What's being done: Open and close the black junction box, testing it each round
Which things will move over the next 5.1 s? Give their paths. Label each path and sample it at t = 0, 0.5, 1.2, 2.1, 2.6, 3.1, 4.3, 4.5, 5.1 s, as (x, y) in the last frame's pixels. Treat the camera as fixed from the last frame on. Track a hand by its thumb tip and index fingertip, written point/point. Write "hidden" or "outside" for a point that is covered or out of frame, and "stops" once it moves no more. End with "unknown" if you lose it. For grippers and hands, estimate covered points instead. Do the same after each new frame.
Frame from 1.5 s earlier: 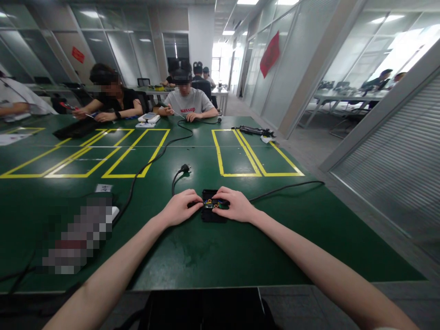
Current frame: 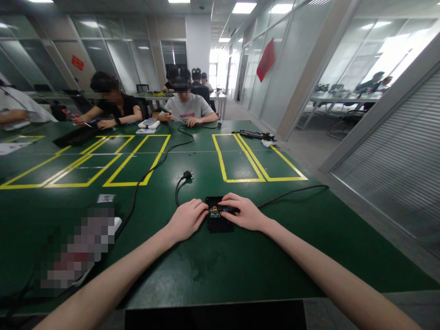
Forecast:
deep black junction box cover: (214, 200) (214, 200) (214, 200) (214, 200) (214, 200) (217, 201) (217, 211) stops
left hand: (207, 211)/(208, 213) (206, 209)/(206, 212) (206, 218)/(209, 218) (206, 218)/(206, 221) (204, 214)/(207, 216) (207, 221)/(206, 217) (209, 220)/(213, 209) (209, 221)/(214, 207) (209, 221)/(216, 207)
right hand: (221, 214)/(216, 208) (229, 210)/(229, 210) (232, 220)/(239, 222) (229, 212)/(232, 217) (226, 210)/(230, 215) (225, 206)/(219, 208) (224, 220)/(222, 214) (225, 219)/(225, 215) (227, 220)/(228, 216)

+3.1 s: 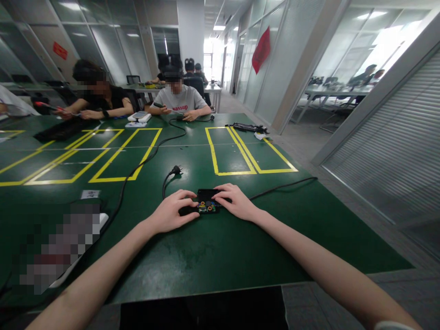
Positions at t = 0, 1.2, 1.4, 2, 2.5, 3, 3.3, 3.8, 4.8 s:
deep black junction box cover: (208, 194) (207, 204) (208, 204) (209, 205) (210, 207) (209, 207) (209, 208) (206, 207) (211, 211)
shallow black junction box base: (208, 213) (207, 211) (208, 211) (209, 213) (210, 215) (209, 214) (209, 214) (208, 212) (213, 201)
left hand: (197, 214)/(196, 210) (200, 213)/(204, 202) (200, 214)/(205, 201) (200, 214)/(207, 200) (203, 215)/(209, 202) (205, 216)/(207, 205) (207, 217)/(208, 204) (206, 212)/(207, 204) (205, 210)/(204, 207)
right hand: (217, 199)/(211, 201) (215, 213)/(213, 207) (215, 212)/(215, 207) (218, 212)/(219, 208) (216, 217)/(207, 204) (210, 218)/(209, 206) (210, 217)/(211, 208) (216, 210)/(204, 205) (211, 221)/(198, 205)

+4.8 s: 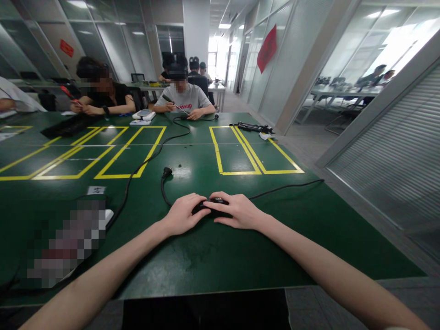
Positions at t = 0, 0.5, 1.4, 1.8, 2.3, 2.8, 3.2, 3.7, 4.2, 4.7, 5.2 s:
circuit board with black power cord: (215, 206) (248, 167) (283, 167) (281, 170) (282, 170) (280, 170) (282, 171) (240, 186) (215, 216) (215, 212) (214, 207)
deep black junction box cover: (215, 211) (247, 170) (280, 169) (287, 166) (286, 167) (285, 168) (286, 169) (238, 178) (209, 206) (209, 200) (208, 197)
shallow black junction box base: (217, 201) (248, 164) (283, 165) (278, 173) (275, 170) (272, 172) (272, 173) (230, 195) (212, 233) (215, 233) (210, 224)
left hand: (209, 209)/(208, 206) (202, 204)/(209, 199) (204, 208)/(209, 206) (203, 208)/(209, 207) (203, 208)/(209, 208) (204, 209)/(209, 210) (204, 209)/(208, 211) (205, 210)/(211, 209) (210, 218)/(212, 207) (211, 226)/(214, 204) (204, 209)/(208, 204)
right hand: (215, 220)/(203, 204) (249, 170)/(247, 162) (282, 167)/(283, 164) (292, 170)/(292, 164) (275, 172)/(279, 169) (276, 168)/(278, 167) (278, 171)/(281, 169) (235, 190)/(233, 183) (214, 224)/(206, 211) (218, 218)/(215, 210) (218, 212)/(210, 203)

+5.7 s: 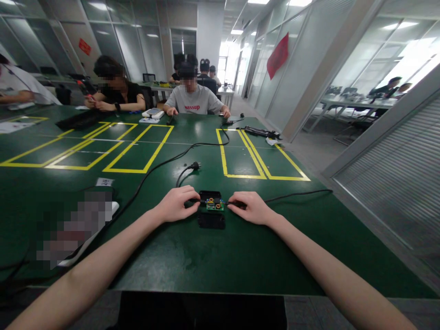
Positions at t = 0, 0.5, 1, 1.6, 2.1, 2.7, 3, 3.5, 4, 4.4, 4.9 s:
circuit board with black power cord: (214, 204) (212, 219) (213, 211) (213, 211) (213, 211) (213, 211) (213, 211) (213, 211) (213, 213) stops
deep black junction box cover: (210, 194) (210, 194) (210, 194) (211, 197) (212, 197) (213, 198) (213, 201) (212, 209) (214, 210) stops
left hand: (198, 203)/(199, 203) (194, 219)/(192, 221) (199, 209)/(203, 208) (199, 209)/(199, 214) (200, 198)/(201, 196) (202, 198)/(202, 199) (200, 200)/(202, 201) (203, 200)/(202, 204) (210, 214)/(204, 209) (214, 221)/(202, 216) (217, 221)/(205, 217)
right hand: (228, 206)/(230, 208) (225, 217)/(226, 219) (224, 204)/(229, 212) (219, 201)/(223, 207) (220, 200)/(219, 196) (223, 202)/(221, 197) (223, 204)/(222, 201) (222, 213)/(225, 210) (219, 221)/(220, 211) (217, 220)/(218, 212) (217, 219)/(224, 220)

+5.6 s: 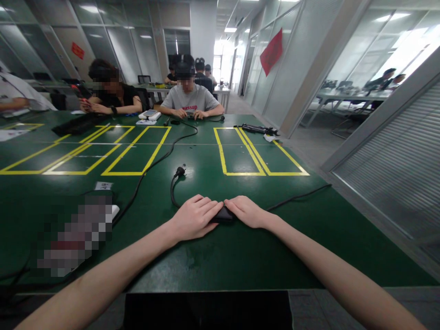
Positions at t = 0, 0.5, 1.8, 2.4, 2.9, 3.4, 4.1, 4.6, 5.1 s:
circuit board with black power cord: (222, 215) (220, 212) (250, 172) (285, 170) (287, 172) (288, 173) (297, 170) (259, 178) (220, 213)
deep black junction box cover: (223, 214) (220, 210) (252, 175) (285, 172) (286, 173) (288, 170) (289, 169) (257, 175) (212, 207)
shallow black junction box base: (223, 221) (220, 216) (247, 171) (282, 167) (283, 169) (283, 175) (284, 174) (251, 183) (215, 228)
left hand: (218, 222)/(224, 207) (217, 219)/(219, 206) (213, 215)/(224, 205) (213, 221)/(220, 215) (213, 221)/(219, 216) (213, 221)/(218, 217) (213, 221)/(217, 218) (213, 219)/(220, 214) (216, 223)/(218, 205)
right hand: (221, 201)/(232, 217) (220, 218)/(222, 212) (251, 168)/(251, 172) (279, 170)/(286, 171) (284, 171)/(287, 171) (290, 168)/(293, 168) (289, 170)/(294, 167) (255, 183)/(255, 174) (221, 221)/(217, 210)

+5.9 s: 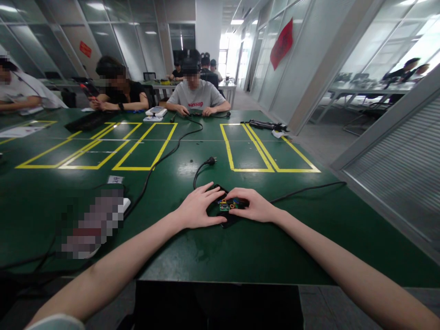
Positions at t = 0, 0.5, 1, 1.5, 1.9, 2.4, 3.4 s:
circuit board with black power cord: (228, 206) (228, 207) (226, 200) (226, 199) (224, 198) (224, 193) (224, 203)
left hand: (225, 223)/(225, 193) (226, 225)/(225, 191) (217, 210)/(222, 195) (213, 198)/(219, 197) (212, 198)/(215, 196) (211, 194)/(212, 194) (216, 201)/(213, 203)
right hand: (229, 212)/(224, 203) (228, 212)/(222, 204) (228, 204)/(225, 196) (226, 205)/(225, 196) (227, 200)/(225, 195) (234, 193)/(232, 192) (235, 202)/(233, 204)

